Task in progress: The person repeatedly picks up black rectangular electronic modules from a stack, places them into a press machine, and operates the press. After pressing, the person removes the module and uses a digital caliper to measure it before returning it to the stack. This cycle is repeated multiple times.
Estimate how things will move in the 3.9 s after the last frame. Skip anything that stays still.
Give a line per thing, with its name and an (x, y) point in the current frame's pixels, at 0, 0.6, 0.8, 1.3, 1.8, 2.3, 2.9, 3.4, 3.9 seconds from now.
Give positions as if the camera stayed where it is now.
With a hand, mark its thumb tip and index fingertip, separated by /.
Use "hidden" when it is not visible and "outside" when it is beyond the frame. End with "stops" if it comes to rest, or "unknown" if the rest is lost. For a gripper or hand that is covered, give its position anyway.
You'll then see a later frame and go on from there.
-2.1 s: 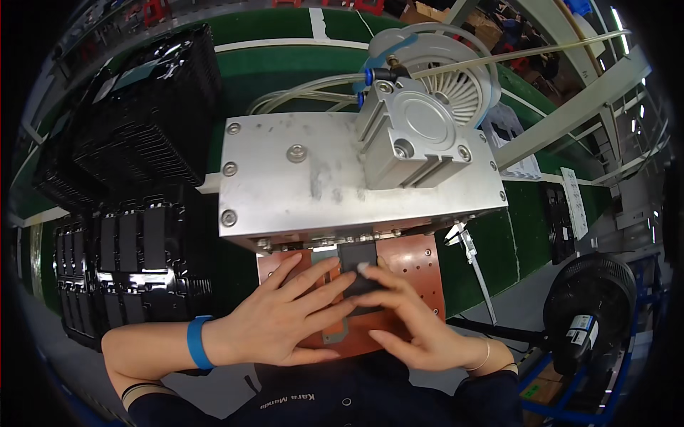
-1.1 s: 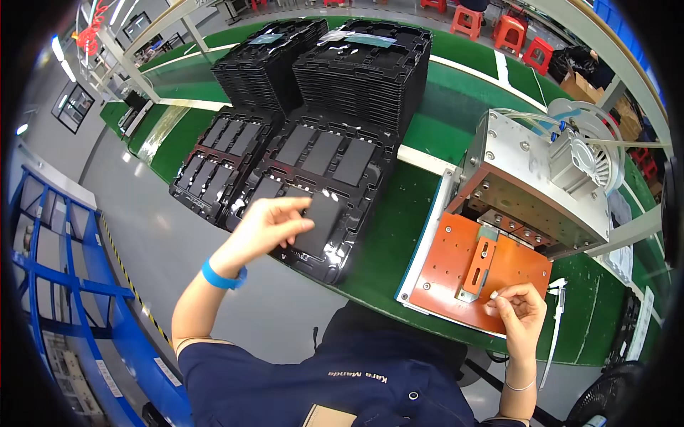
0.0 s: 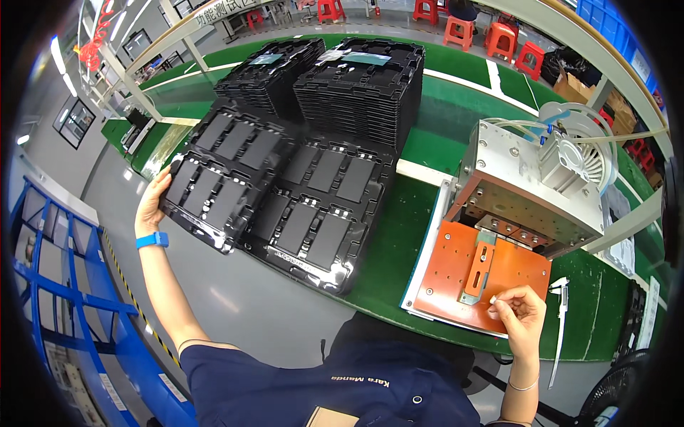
black rectangular module: (355, 179) (355, 179) (355, 179) (355, 179) (357, 180) (359, 179) (510, 293) (492, 290) (490, 293)
black rectangular module: (299, 164) (299, 164) (299, 164) (299, 164) (306, 157) (305, 157) (364, 208) stops
left hand: (168, 176)/(174, 164) (192, 180)/(192, 175) (185, 185)/(186, 181) (189, 163)/(183, 152) (309, 168)/(289, 162) (311, 158)/(289, 154) (364, 204)/(343, 210) (447, 356)/(486, 320) (444, 357)/(482, 326)
right hand: (496, 303)/(500, 301) (499, 299)/(502, 299) (499, 299)/(503, 298) (486, 295)/(494, 280) (362, 174)/(366, 170) (357, 175)/(362, 170) (513, 307)/(514, 281) (500, 281)/(501, 267) (499, 290)/(497, 268)

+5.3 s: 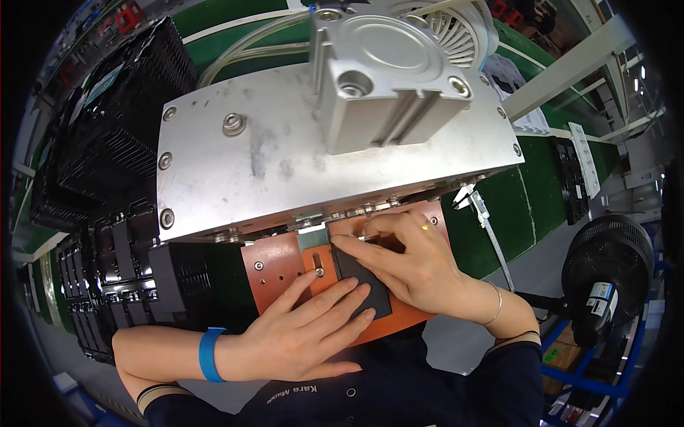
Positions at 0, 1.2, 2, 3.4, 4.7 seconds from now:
black rectangular module: (360, 281) (361, 279) (372, 261) (105, 259) (103, 255)
black rectangular module: (166, 279) (166, 279) (166, 279) (375, 293) (366, 285)
left hand: (357, 369)/(366, 316) (357, 356)/(356, 302) (343, 322)/(336, 295) (98, 246)/(85, 224) (354, 364)/(376, 323)
right hand: (375, 265)/(353, 241) (380, 305)/(376, 279) (388, 275)/(399, 243) (401, 288)/(372, 287) (382, 258)/(351, 245)

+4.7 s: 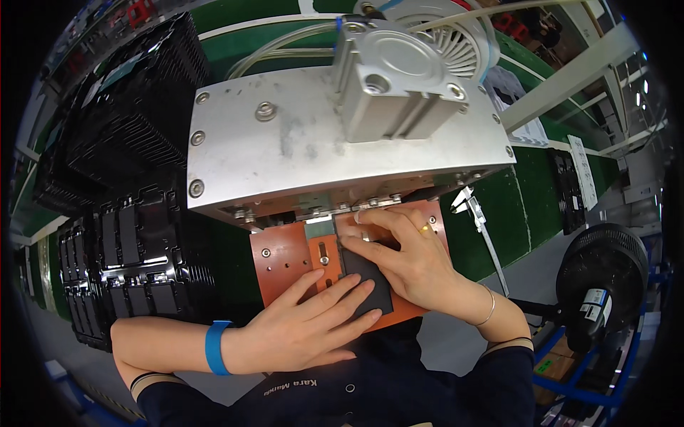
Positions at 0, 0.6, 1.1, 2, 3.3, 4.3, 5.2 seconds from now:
black rectangular module: (366, 280) (358, 250) (358, 249) (362, 252) (151, 230) stops
black rectangular module: (129, 235) (129, 235) (129, 235) (129, 235) (144, 221) (185, 207) (168, 218)
black rectangular module: (138, 302) (138, 302) (138, 302) (138, 302) (138, 302) (234, 347) (368, 286)
left hand: (351, 357)/(374, 317) (347, 348)/(357, 286) (350, 346)/(355, 289) (349, 331)/(362, 283) (147, 213)/(128, 207) (176, 194)/(172, 214) (357, 361)/(377, 312)
right hand: (382, 254)/(353, 239) (374, 297)/(373, 267) (374, 294)/(372, 268) (393, 263)/(395, 228) (199, 318)/(193, 306) (268, 342)/(252, 334) (381, 259)/(364, 241)

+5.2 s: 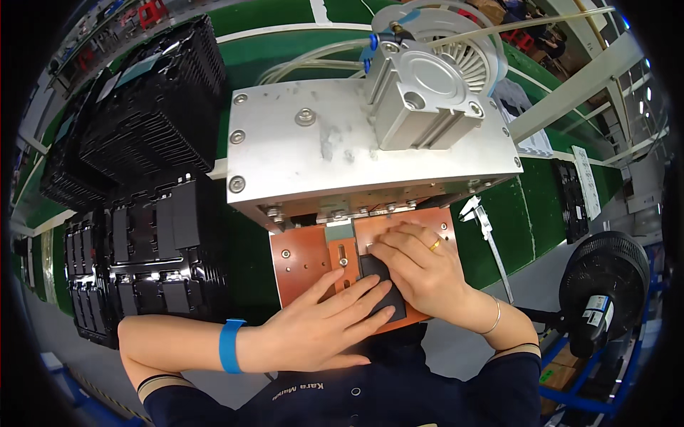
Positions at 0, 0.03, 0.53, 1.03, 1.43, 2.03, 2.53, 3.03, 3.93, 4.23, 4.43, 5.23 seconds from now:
black rectangular module: (382, 286) (381, 286) (380, 285) (379, 287) (380, 286) (377, 285) (379, 287) (374, 273) (373, 256) (372, 253) (379, 252) (117, 211)
left hand: (367, 361)/(388, 313) (367, 361)/(387, 314) (364, 357)/(384, 313) (365, 357)/(384, 314) (365, 356)/(385, 312) (363, 363)/(380, 313) (358, 376)/(366, 341) (355, 356)/(360, 320) (363, 346)/(372, 294) (361, 342)/(373, 292) (363, 339)/(379, 291) (117, 219)/(114, 203)
right hand: (393, 261)/(378, 243) (392, 259)/(377, 239) (393, 259)/(377, 246) (394, 263)/(381, 250) (399, 259)/(394, 249) (386, 346)/(399, 319) (402, 342)/(410, 311) (389, 313)/(405, 300) (389, 294)/(401, 283) (401, 317)/(396, 275) (414, 266)/(419, 233) (250, 280)/(227, 270)

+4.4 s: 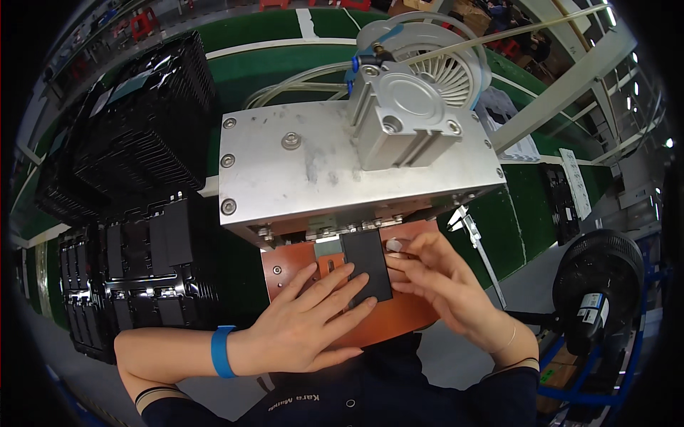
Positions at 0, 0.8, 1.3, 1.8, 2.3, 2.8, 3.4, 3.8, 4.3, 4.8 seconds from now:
black rectangular module: (177, 233) (177, 233) (185, 230) (381, 298) (369, 296) (369, 298) (360, 271) (360, 268) (362, 269) (370, 288)
black rectangular module: (367, 267) (107, 233) (141, 245) (133, 248) stops
left hand: (355, 352)/(369, 305) (109, 238)/(106, 222) (132, 241)/(121, 226) (145, 279)/(139, 267) (359, 363)/(374, 314) (359, 364)/(371, 320) (351, 357)/(354, 296) (355, 352)/(357, 294) (354, 344)/(355, 296) (351, 310)/(334, 295)
right hand: (402, 280)/(405, 247) (241, 298)/(218, 289) (196, 248)/(178, 232) (403, 307)/(387, 299) (380, 277)/(367, 262) (377, 279)/(356, 261) (369, 312)/(373, 287) (369, 308)/(375, 282) (396, 320)/(386, 266) (388, 293)/(401, 269)

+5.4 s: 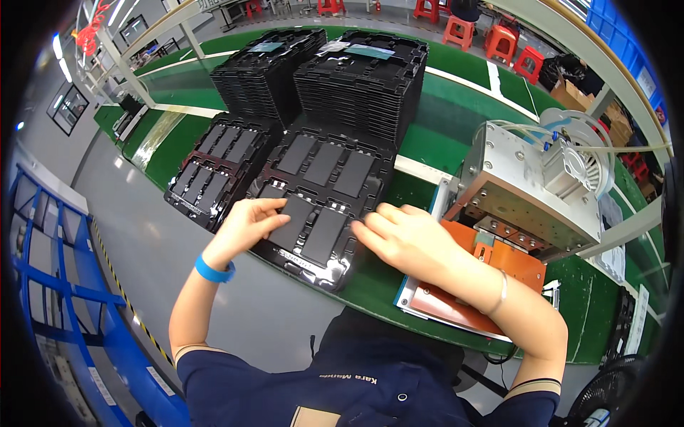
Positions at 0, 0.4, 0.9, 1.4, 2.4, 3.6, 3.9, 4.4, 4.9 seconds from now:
black rectangular module: (324, 235) (321, 241) (352, 249) (491, 297) (484, 299) (488, 274) (489, 278) (490, 276) (495, 273)
black rectangular module: (269, 196) (267, 204) (266, 204) (335, 185) (359, 176) stops
left hand: (284, 216)/(285, 201) (272, 214)/(250, 201) (269, 216)/(243, 212) (333, 186)/(309, 192) (434, 350)/(476, 316) (445, 334)/(475, 291) (448, 333)/(472, 295) (450, 330)/(471, 296) (452, 323)/(483, 297)
right hand: (376, 242)/(367, 228) (330, 231)/(329, 225) (376, 252)/(355, 233) (501, 312)/(501, 291) (492, 287)/(491, 266) (479, 307)/(492, 287) (479, 309)/(493, 292) (482, 314)/(489, 294) (501, 282)/(518, 269)

